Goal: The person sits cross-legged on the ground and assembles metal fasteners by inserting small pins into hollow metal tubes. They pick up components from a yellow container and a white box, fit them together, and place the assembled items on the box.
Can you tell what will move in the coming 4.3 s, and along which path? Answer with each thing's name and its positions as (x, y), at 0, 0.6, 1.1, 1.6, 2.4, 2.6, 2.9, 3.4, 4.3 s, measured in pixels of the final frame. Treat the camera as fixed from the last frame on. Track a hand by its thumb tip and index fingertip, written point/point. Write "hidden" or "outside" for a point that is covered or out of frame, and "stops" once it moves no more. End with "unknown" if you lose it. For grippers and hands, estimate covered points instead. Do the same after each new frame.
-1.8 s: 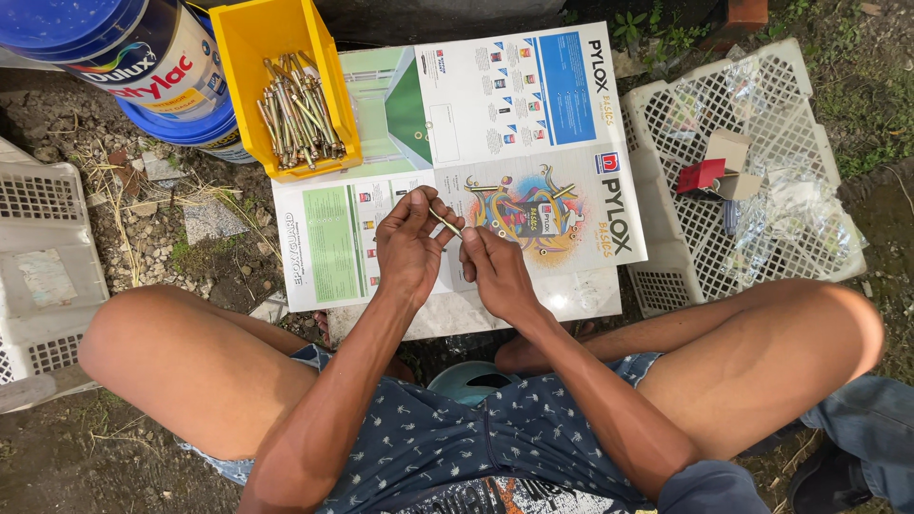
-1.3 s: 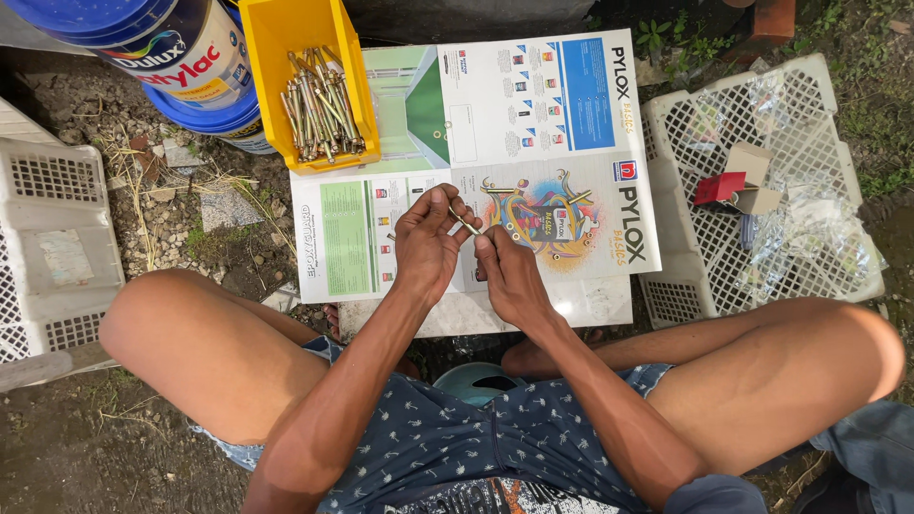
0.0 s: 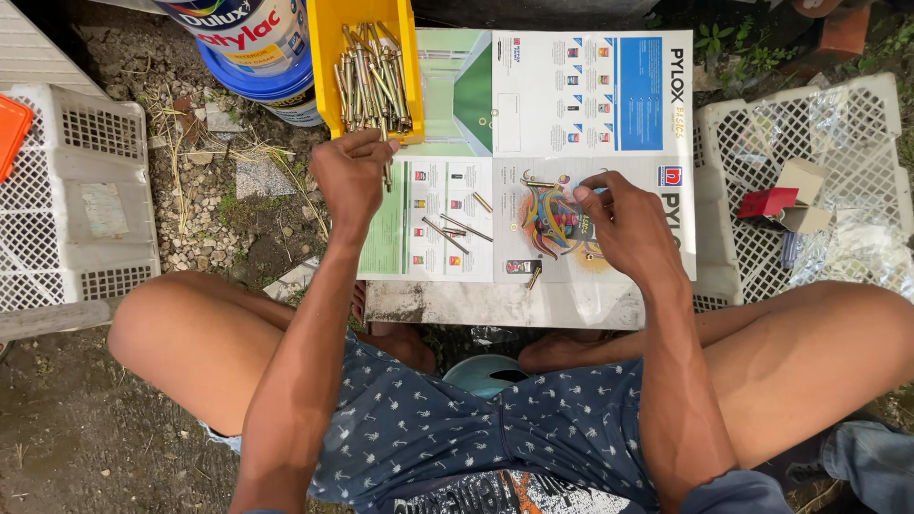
assembled sleeve anchor bolt: (386, 160) (394, 57) hidden hidden hidden hidden hidden hidden hidden
threaded metal bolt: (466, 227) (466, 227) (466, 227) (479, 232) (450, 179) (452, 166) (470, 175) (520, 192) (479, 182)
hollow metal sleeve: (454, 231) (454, 231) (454, 231) (456, 232) (459, 232) (460, 233) (489, 202) (550, 178) hidden
left hand: (392, 141)/(378, 132) (391, 66)/(381, 88) (421, 114)/(425, 106) (456, 232)/(470, 225) (425, 187)/(428, 172) (433, 185)/(446, 179) (451, 195)/(464, 190) (490, 207)/(503, 199) (478, 184)/(490, 183)
right hand: (581, 188)/(587, 192) (661, 199)/(664, 196) (676, 188)/(669, 190) (667, 192)/(669, 193) (472, 246)/(457, 225) (463, 240)/(452, 233) (498, 213)/(494, 200) (574, 173)/(567, 166) (535, 202)/(529, 192)

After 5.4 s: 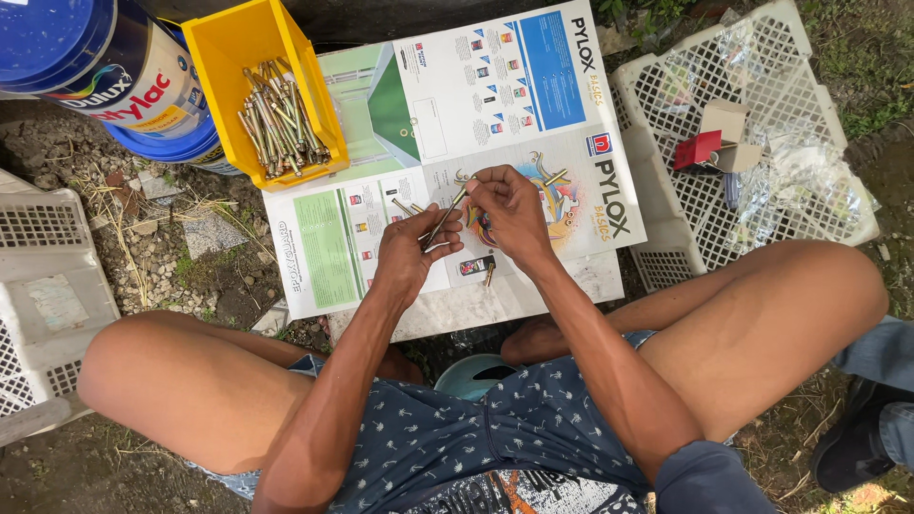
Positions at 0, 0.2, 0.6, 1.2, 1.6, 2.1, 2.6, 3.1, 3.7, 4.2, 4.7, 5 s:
threaded metal bolt: (441, 221) (447, 224) (455, 224) (450, 217) (458, 229) (459, 230) (467, 230) (465, 228) (461, 233) (457, 231) stops
left hand: (437, 209)/(456, 211) (451, 208)/(462, 200) (472, 218)/(470, 214) (464, 213)/(464, 209) (474, 226)/(473, 224) (476, 226)/(475, 224) (471, 223)/(472, 222) (474, 224)/(475, 219) (479, 227)/(477, 222) (478, 228)/(474, 222) (477, 224)/(474, 219) (474, 227)/(467, 222)
right hand: (470, 182)/(473, 180) (451, 215)/(459, 211) (508, 217)/(503, 204) (509, 229)/(507, 219) (504, 234)/(505, 226) (506, 224)/(508, 218) (485, 224)/(490, 220) (477, 231)/(483, 222) (476, 237)/(481, 224) (479, 234)/(480, 223) (478, 228)/(480, 220) (473, 234)/(478, 223)

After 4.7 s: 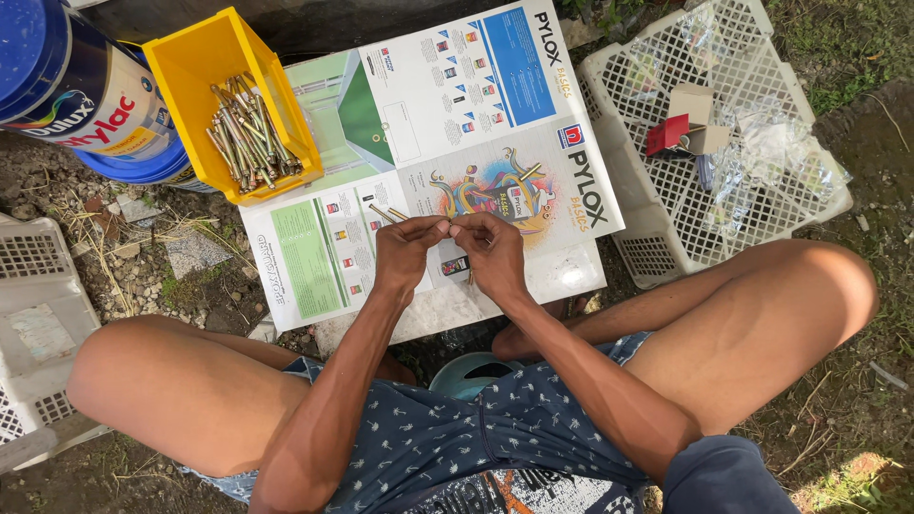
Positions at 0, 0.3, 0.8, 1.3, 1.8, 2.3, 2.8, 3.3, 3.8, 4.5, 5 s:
threaded metal bolt: (433, 230) (426, 230) (419, 227) (383, 233) (373, 237) (387, 243) stops
small metal nut: hidden hidden hidden (472, 208) (417, 224) (413, 236) stops
left hand: (450, 223)/(448, 218) (446, 226)/(441, 222) (445, 224)/(438, 220) (399, 215)/(396, 211) (393, 232)/(391, 228) (408, 239)/(405, 231) (412, 239)/(409, 232) stops
right hand: (451, 228)/(453, 219) (445, 234)/(450, 223) (551, 204)/(557, 199) (476, 214)/(472, 207) (423, 229)/(414, 212) (418, 244)/(411, 226) (419, 242)/(415, 230) (421, 241)/(415, 226) (419, 246)/(415, 225) (418, 236)/(418, 234) (416, 249)/(421, 229)

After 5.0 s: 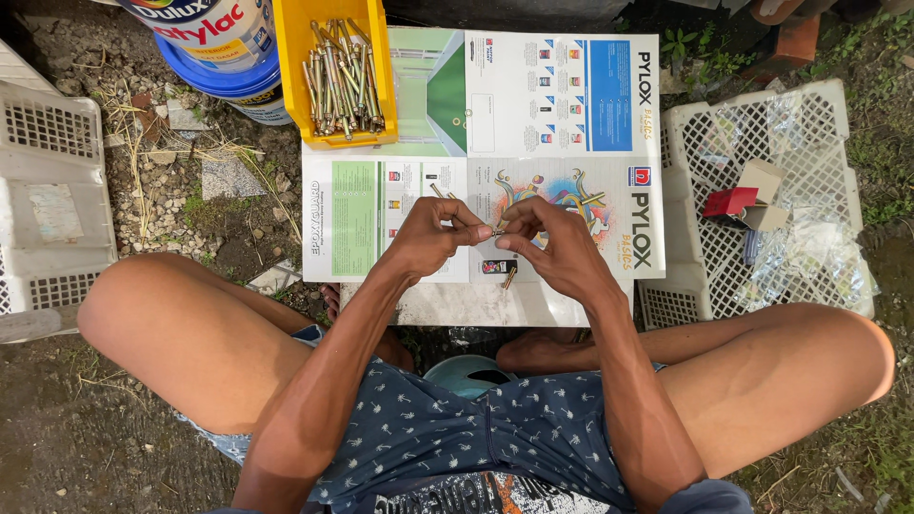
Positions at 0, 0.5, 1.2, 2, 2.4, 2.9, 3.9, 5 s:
threaded metal bolt: (466, 228) (464, 231) (482, 204) stops
left hand: (487, 231)/(482, 229) (483, 236)/(481, 230) (454, 175)/(461, 176) (440, 172)/(448, 168) (442, 172)/(454, 168) (444, 172)/(458, 168) (438, 169)/(452, 163) (446, 169)/(458, 164)
right hand: (498, 240)/(507, 222) (496, 241)/(497, 243) (519, 218)/(512, 237) (494, 228)/(505, 222) (506, 221)/(491, 243) (504, 221)/(503, 244) (484, 237)/(501, 232) (485, 236)/(507, 224)

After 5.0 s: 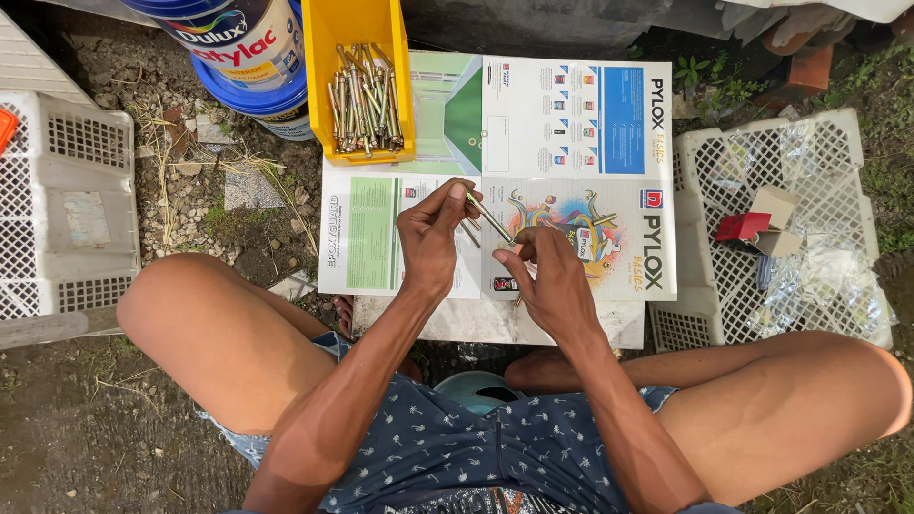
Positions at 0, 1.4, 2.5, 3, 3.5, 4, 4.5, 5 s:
right hand: (497, 252)/(519, 242) (525, 232)/(512, 271) (519, 235)/(521, 277) (518, 234)/(521, 276) (517, 234)/(514, 271) (523, 231)/(510, 268) (520, 234)/(508, 271) (517, 238)/(506, 269)

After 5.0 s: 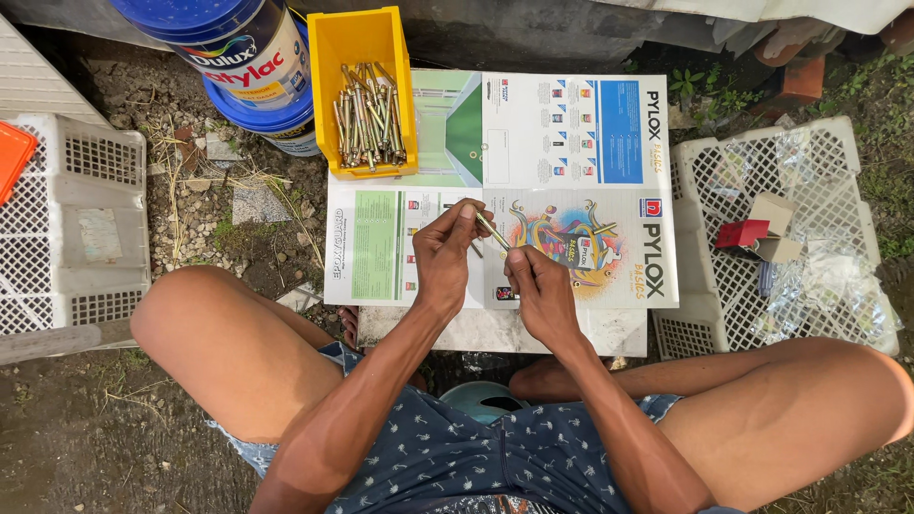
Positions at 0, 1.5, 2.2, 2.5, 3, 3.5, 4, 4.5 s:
threaded metal bolt: (493, 233) (469, 243) (444, 218) (359, 171) hidden hidden hidden hidden
hollow metal sleeve: (496, 236) (472, 245) (456, 233) hidden hidden hidden hidden hidden
threaded metal bolt: (476, 250) (476, 250) (476, 250) (476, 250) (476, 250) (476, 250) (494, 243) (491, 252)
left hand: (469, 208)/(481, 202) (441, 210)/(459, 206) (445, 211)/(443, 198) (356, 155)/(351, 143) (338, 117)/(328, 107) (440, 227)/(459, 208) (454, 242)/(467, 239) (451, 251)/(472, 253)
right hand: (517, 247)/(506, 277) (489, 243)/(492, 275) (494, 242)/(479, 270) (506, 244)/(495, 264) (545, 229)/(532, 243) (615, 211)/(603, 219) (624, 219)/(618, 226) (498, 262)/(497, 253)

